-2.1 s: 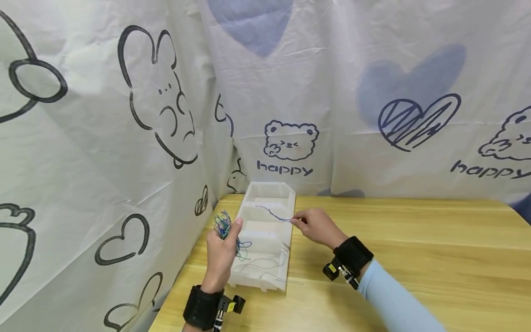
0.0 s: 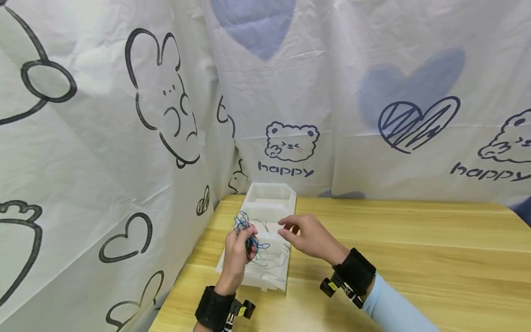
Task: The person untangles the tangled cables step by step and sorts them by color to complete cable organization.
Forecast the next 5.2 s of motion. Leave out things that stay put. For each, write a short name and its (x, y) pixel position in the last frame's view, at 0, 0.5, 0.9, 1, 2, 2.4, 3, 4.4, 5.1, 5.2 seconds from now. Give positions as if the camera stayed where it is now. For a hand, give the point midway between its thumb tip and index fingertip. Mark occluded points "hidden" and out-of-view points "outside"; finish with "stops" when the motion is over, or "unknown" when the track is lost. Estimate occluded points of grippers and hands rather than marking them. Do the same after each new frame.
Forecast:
tangled bundle of thin cables: (245, 230) (249, 229) (252, 229) (253, 229) (260, 234) (258, 233) (235, 227) (218, 229) stops
thin blue cable: hidden hidden hidden hidden (279, 250) (281, 248) (277, 241) (286, 209) (275, 215) (274, 215)
left hand: (251, 231) (257, 230) (262, 232) (265, 232) (270, 242) (270, 241) (244, 229) (229, 230) stops
right hand: (277, 230) (277, 231) (276, 236) (274, 239) (282, 251) (288, 251) (301, 250) (304, 218) (289, 223) (286, 224)

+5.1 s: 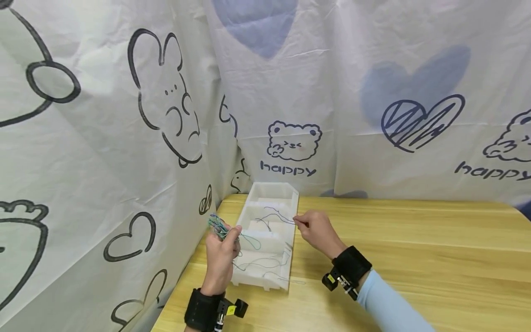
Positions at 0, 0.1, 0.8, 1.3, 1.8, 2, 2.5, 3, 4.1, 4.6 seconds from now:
tangled bundle of thin cables: (221, 229) (220, 229) (225, 229) (228, 228) (235, 227) (239, 228) (248, 230) (255, 231) (253, 232) (227, 227)
thin green cable: (252, 242) (252, 241) (257, 243) (260, 243) (267, 242) (269, 243) (277, 244) (276, 246) (274, 243) (273, 235)
left hand: (233, 231) (232, 231) (238, 231) (242, 230) (250, 232) (253, 232) (262, 236) (269, 236) (266, 235) (238, 227)
right hand: (291, 222) (288, 223) (284, 232) (284, 233) (286, 234) (284, 235) (278, 241) (273, 247) (280, 250) (302, 240)

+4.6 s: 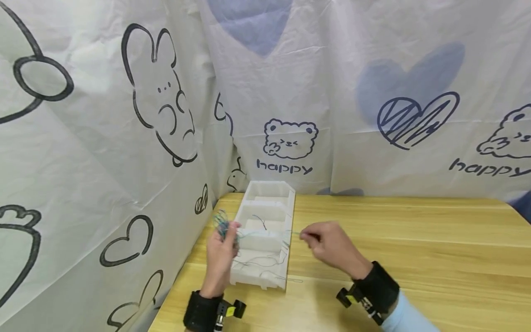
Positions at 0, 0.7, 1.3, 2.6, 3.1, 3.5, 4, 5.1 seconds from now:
tangled bundle of thin cables: (223, 227) (220, 229) (222, 232) (233, 238) (238, 234) (242, 231) (251, 232) (260, 236)
thin green cable: (270, 234) (286, 195) (280, 183) (265, 198) stops
left hand: (235, 226) (232, 228) (235, 232) (232, 230) (243, 230) (250, 230) (260, 233) (267, 239)
right hand: (299, 239) (309, 209) (291, 193) (289, 206) (288, 212) (286, 215) (277, 223) (265, 247)

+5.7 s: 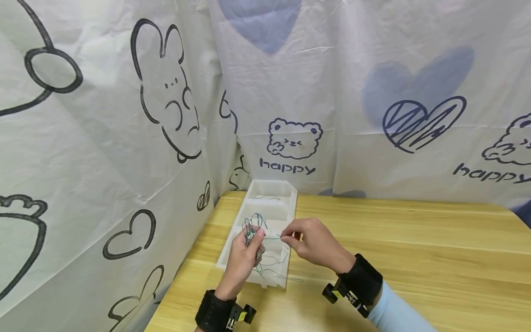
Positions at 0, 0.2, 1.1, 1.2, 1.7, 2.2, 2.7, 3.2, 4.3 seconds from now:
tangled bundle of thin cables: (253, 232) (251, 232) (222, 230) (222, 230) (222, 232) (225, 232) (231, 233) (235, 234) (263, 241)
thin green cable: (274, 238) (275, 238) (294, 191) (290, 187) (280, 186) (272, 197) (272, 197) (272, 197) hidden
left hand: (262, 234) (259, 234) (230, 230) (231, 229) (231, 232) (235, 233) (239, 235) (242, 234) (272, 249)
right hand: (280, 241) (288, 237) (316, 200) (312, 199) (294, 198) (290, 203) (289, 207) (288, 211) (270, 235)

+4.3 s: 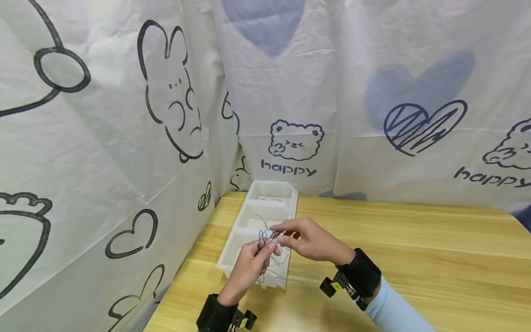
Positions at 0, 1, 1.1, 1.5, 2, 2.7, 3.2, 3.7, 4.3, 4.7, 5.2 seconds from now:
tangled bundle of thin cables: (265, 242) (262, 243) (258, 243) (236, 237) (233, 236) (240, 236) (245, 238) (251, 247) (257, 248) (268, 245) (268, 245)
thin dark blue cable: hidden (276, 246) (278, 244) (291, 220) (301, 203) (282, 220) (286, 237) stops
left hand: (274, 250) (272, 249) (270, 249) (247, 240) (244, 238) (250, 240) (255, 242) (256, 240) (261, 242) (270, 248) (272, 249)
right hand: (272, 236) (278, 248) (283, 246) (312, 224) (322, 215) (286, 218) (288, 225) (289, 228) (282, 234) (273, 241) (275, 238)

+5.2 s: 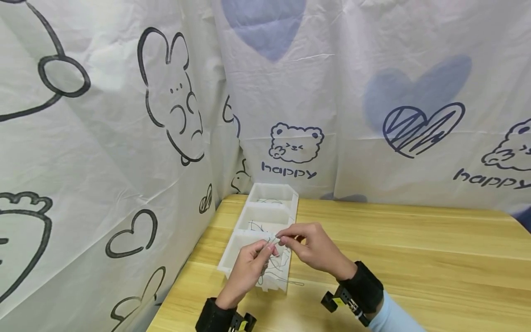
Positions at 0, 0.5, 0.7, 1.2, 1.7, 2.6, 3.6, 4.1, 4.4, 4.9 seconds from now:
tangled bundle of thin cables: (269, 247) (267, 247) (256, 244) (259, 248) (264, 255) (242, 243) (234, 237) stops
thin green cable: hidden hidden hidden hidden (267, 261) (271, 259) (296, 216) (284, 201) (279, 201) (275, 202)
left hand: (273, 251) (267, 244) (254, 236) (257, 236) (263, 240) (242, 228) (242, 234) (242, 237) stops
right hand: (276, 240) (285, 232) (286, 234) (270, 250) (264, 265) (288, 270) (298, 214) (293, 206) (289, 202) (280, 203)

